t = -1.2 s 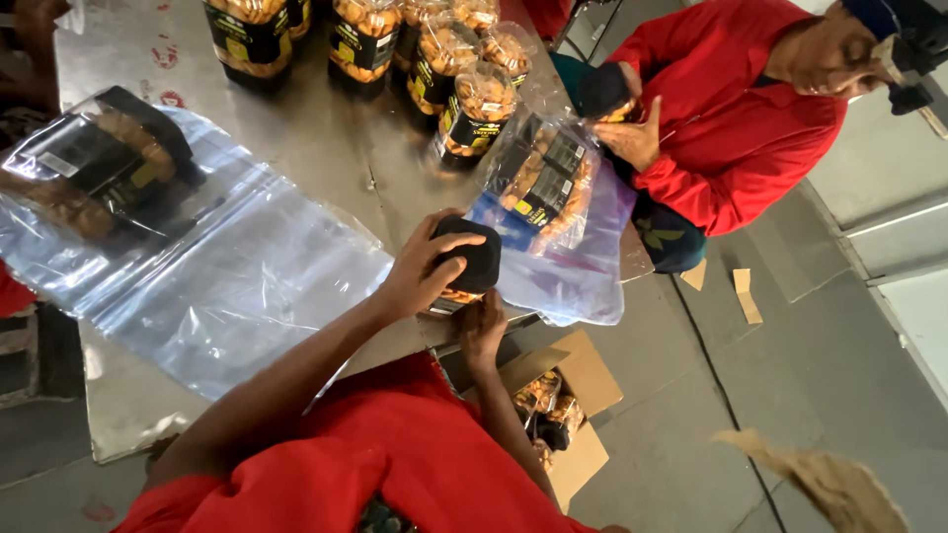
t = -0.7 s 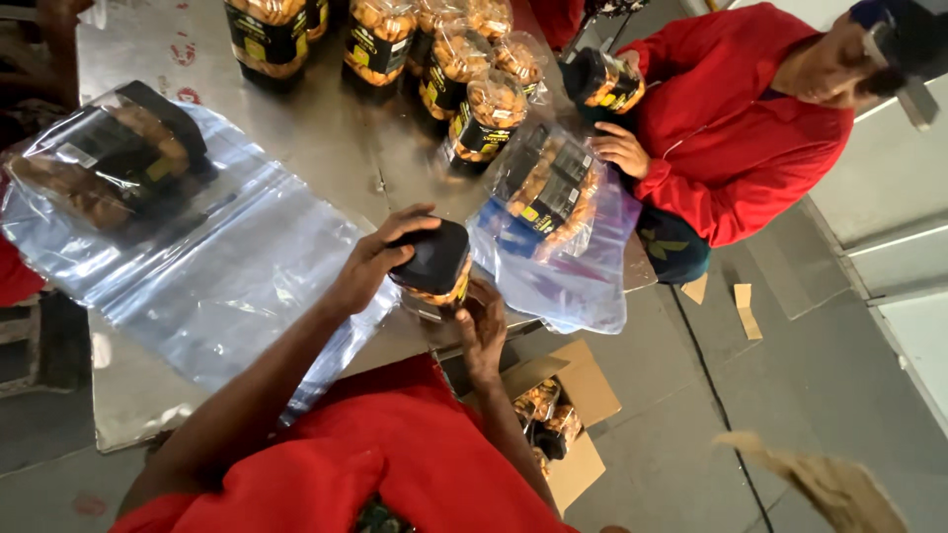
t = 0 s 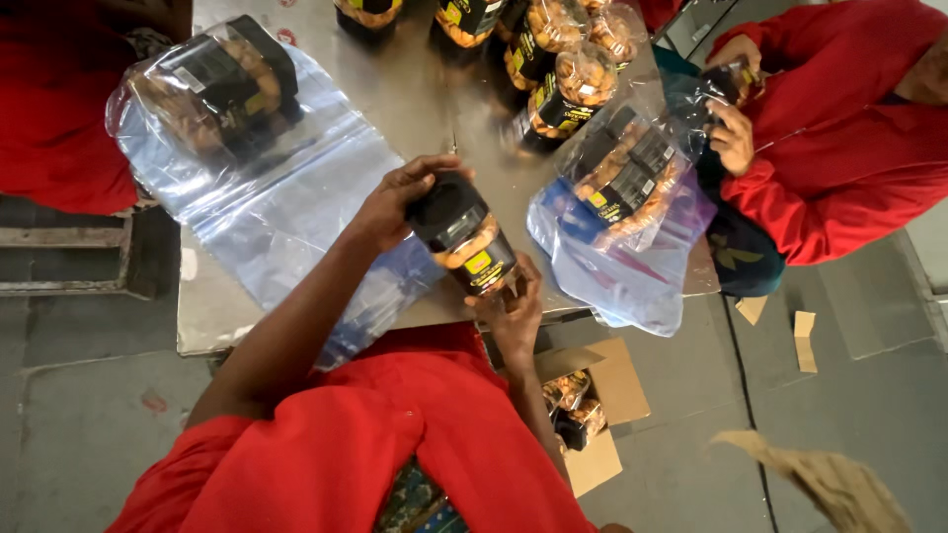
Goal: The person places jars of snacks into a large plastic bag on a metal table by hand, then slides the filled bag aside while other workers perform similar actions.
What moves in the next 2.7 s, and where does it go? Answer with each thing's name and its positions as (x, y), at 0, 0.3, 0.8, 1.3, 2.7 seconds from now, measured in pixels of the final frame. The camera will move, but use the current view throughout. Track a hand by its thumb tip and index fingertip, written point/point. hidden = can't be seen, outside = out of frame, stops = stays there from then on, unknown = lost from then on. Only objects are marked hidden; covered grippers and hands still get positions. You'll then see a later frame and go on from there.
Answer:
snack jar with black lid: (464, 237) (450, 250) (497, 219) (512, 220) (536, 236)
left hand: (433, 180)/(456, 163) (426, 187)/(448, 171) (478, 177)/(497, 155) (524, 206)/(523, 162) (525, 252)/(537, 172)
right hand: (468, 299)/(517, 254) (456, 296)/(504, 276) (514, 264)/(530, 246) (520, 268)/(536, 237) (507, 281)/(554, 232)

